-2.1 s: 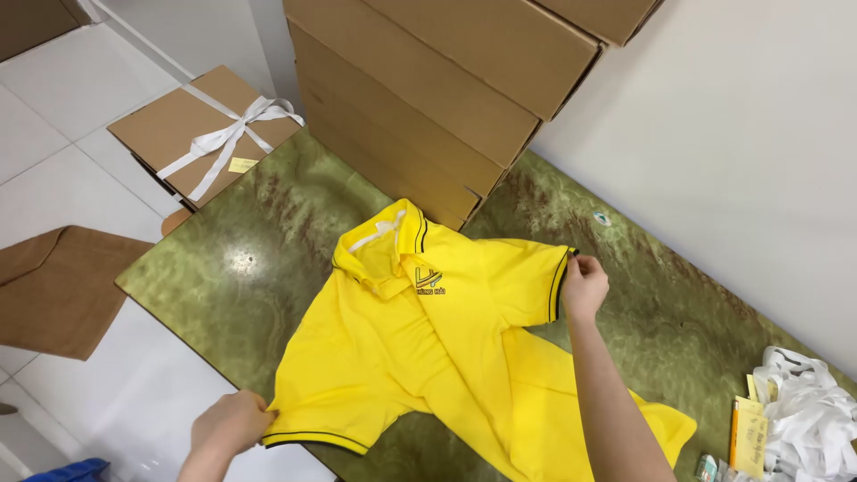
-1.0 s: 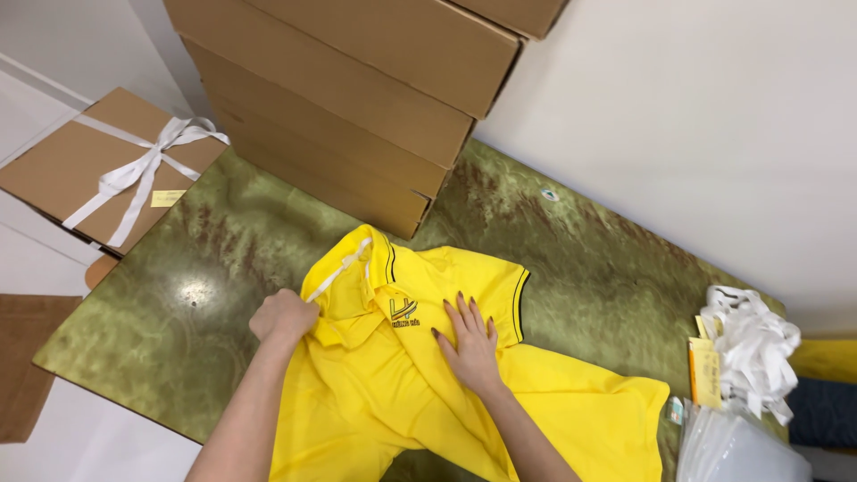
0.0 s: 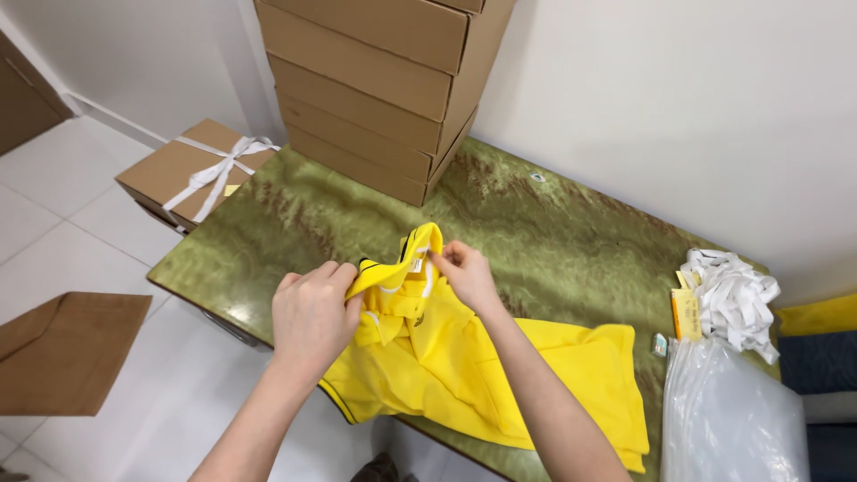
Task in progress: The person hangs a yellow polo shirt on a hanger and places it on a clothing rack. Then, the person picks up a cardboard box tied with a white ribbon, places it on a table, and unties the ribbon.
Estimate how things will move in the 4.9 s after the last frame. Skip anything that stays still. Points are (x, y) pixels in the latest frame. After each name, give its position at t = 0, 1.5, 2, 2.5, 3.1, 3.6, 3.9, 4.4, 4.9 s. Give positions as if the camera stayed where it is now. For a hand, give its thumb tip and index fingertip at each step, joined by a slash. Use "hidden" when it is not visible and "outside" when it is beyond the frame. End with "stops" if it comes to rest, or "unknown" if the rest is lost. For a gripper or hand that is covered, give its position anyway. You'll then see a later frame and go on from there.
yellow polo shirt: (435, 355) outside outside outside outside outside outside outside outside
left hand: (357, 292)/(348, 292) outside outside outside outside outside outside outside outside
right hand: (435, 258)/(439, 263) outside unknown

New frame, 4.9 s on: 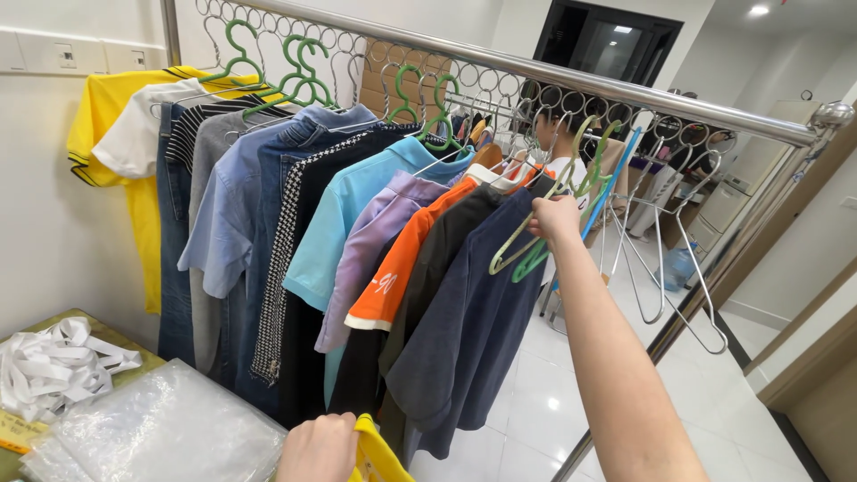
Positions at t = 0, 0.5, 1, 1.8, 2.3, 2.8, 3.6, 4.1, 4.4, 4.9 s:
yellow polo shirt: (378, 458) (375, 454) outside outside outside outside outside outside outside outside
pale green plastic hanger: (542, 214) (562, 207) (530, 334) outside outside outside outside (429, 472) (447, 455) (422, 432)
left hand: (354, 434)/(347, 434) (352, 423)/(343, 432) (320, 427)/(309, 439) (272, 437)/(266, 456) (275, 451)/(269, 472) (273, 462)/outside (345, 470)/outside (381, 468)/(356, 477) outside/(383, 425) (374, 472)/(363, 458)
right hand: (540, 206)/(548, 200) (564, 196)/(562, 179) (519, 329)/(521, 328) outside outside outside outside outside outside (534, 411)/(508, 423)

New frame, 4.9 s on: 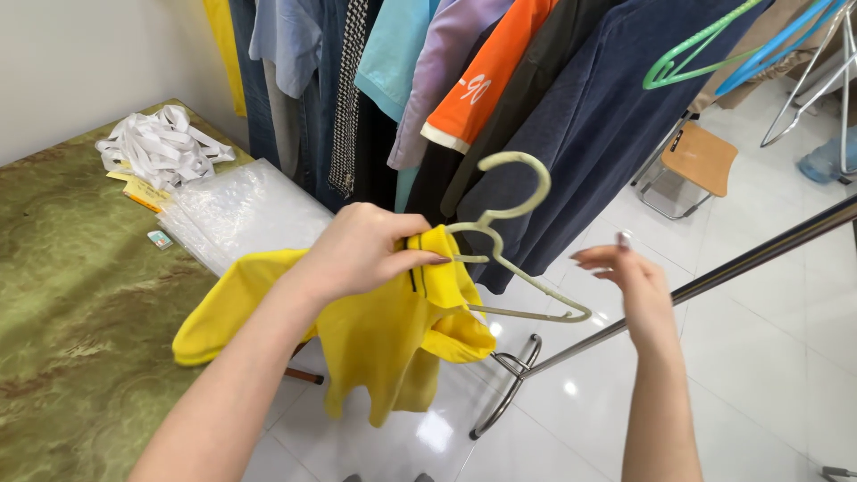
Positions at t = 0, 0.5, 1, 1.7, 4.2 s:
yellow polo shirt: (375, 321) (378, 336) (354, 344) (401, 353) (630, 308)
pale green plastic hanger: (489, 241) (479, 243) (415, 253) (448, 253) (681, 265)
bright green plastic hanger: (707, 47) (707, 47) (707, 47) (707, 47) outside
blue plastic hanger: (777, 51) (777, 51) (777, 51) (777, 51) outside
left hand: (438, 260)/(428, 247) (436, 266)/(423, 258) (370, 278)/(365, 272) (411, 289)/(404, 283) (787, 108)/(795, 81)
right hand: (618, 247)/(582, 255) (470, 322)/(460, 301) (488, 309)/(494, 316) (513, 288)/(513, 298) (659, 357)/(650, 354)

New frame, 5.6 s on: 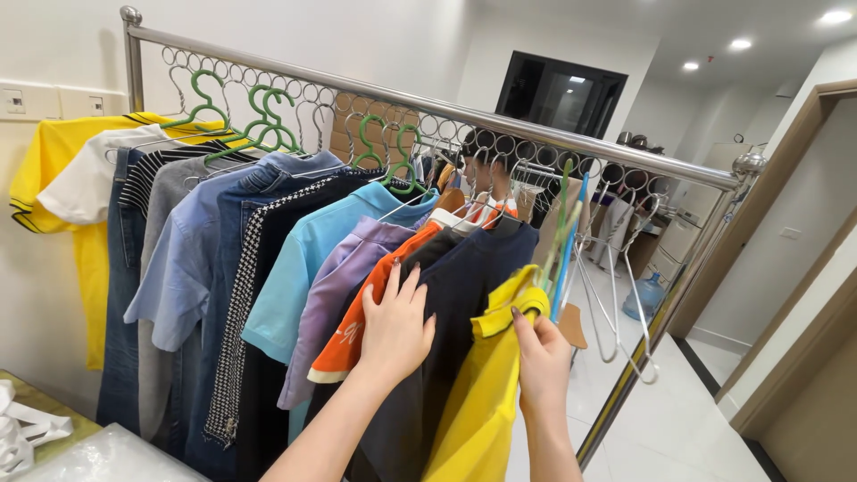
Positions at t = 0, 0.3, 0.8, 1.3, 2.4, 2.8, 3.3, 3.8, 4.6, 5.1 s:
yellow polo shirt: (485, 395) (488, 418) (437, 432) (425, 414) (426, 420) (434, 400) (445, 383) (480, 344) (514, 350) (508, 360)
pale green plastic hanger: (549, 261) (547, 295) (501, 277) (512, 267) (477, 271) (474, 277) (481, 264) (523, 213) (550, 219) (561, 230)
bright green plastic hanger: (558, 221) (558, 221) (558, 221) (558, 221) (558, 221) (541, 232) (553, 238) (563, 238) stops
left hand: (433, 316)/(424, 290) (436, 318)/(431, 291) (439, 323)/(435, 294) (435, 321)/(432, 292) (460, 318)/(450, 323) (445, 314)/(436, 317) (454, 302)/(444, 304) (497, 250)/(487, 252) (520, 247)/(507, 250) (446, 372)/(432, 370)
right hand: (517, 309)/(526, 344) (510, 334)/(527, 373) (464, 319)/(480, 352) (481, 304)/(474, 321) (442, 350)/(448, 356) (505, 283)/(501, 270) (503, 276)/(522, 290) (523, 285)/(541, 297) (543, 292)/(551, 297) (527, 326)/(523, 337)

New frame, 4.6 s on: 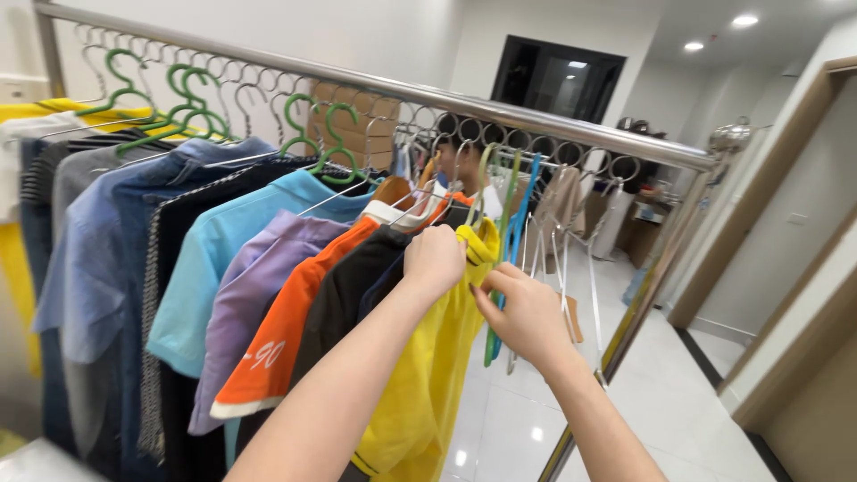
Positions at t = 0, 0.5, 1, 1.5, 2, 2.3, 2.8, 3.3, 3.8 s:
left hand: (461, 241)/(449, 244) (355, 394)/(344, 390) outside unknown
right hand: (477, 295)/(487, 301) (428, 344)/(423, 358) outside unknown

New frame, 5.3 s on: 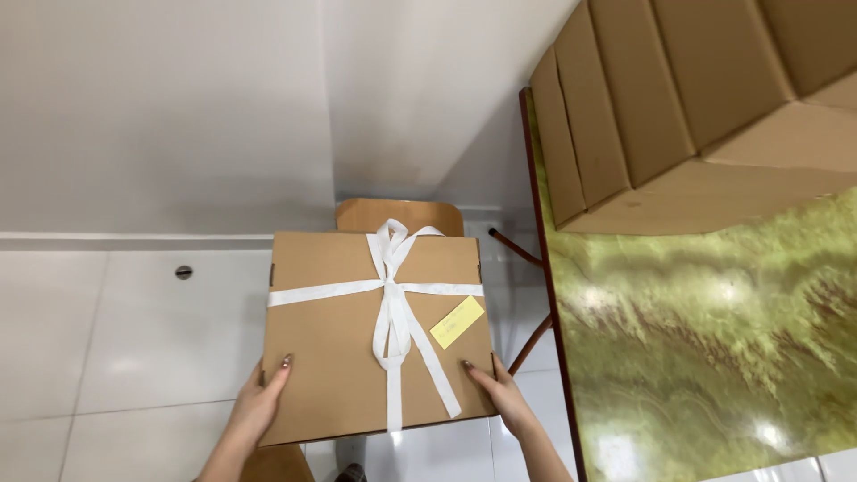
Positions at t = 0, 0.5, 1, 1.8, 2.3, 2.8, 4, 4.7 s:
cardboard box tied with white ribbon: (375, 332) (391, 396) (631, 446) (733, 382) (815, 314) (822, 266) (821, 240) (821, 240)
yellow paper tag: (457, 321) (540, 392) (769, 479) (845, 409) outside outside outside outside
left hand: (289, 359)/(281, 352) outside outside/(495, 438) (703, 408)/(635, 372) (813, 327)/(757, 300) (851, 288)/(805, 272) (856, 255)/(809, 245) outside/(813, 243)
right hand: (468, 365)/(472, 348) outside/(585, 443) outside outside outside outside outside outside

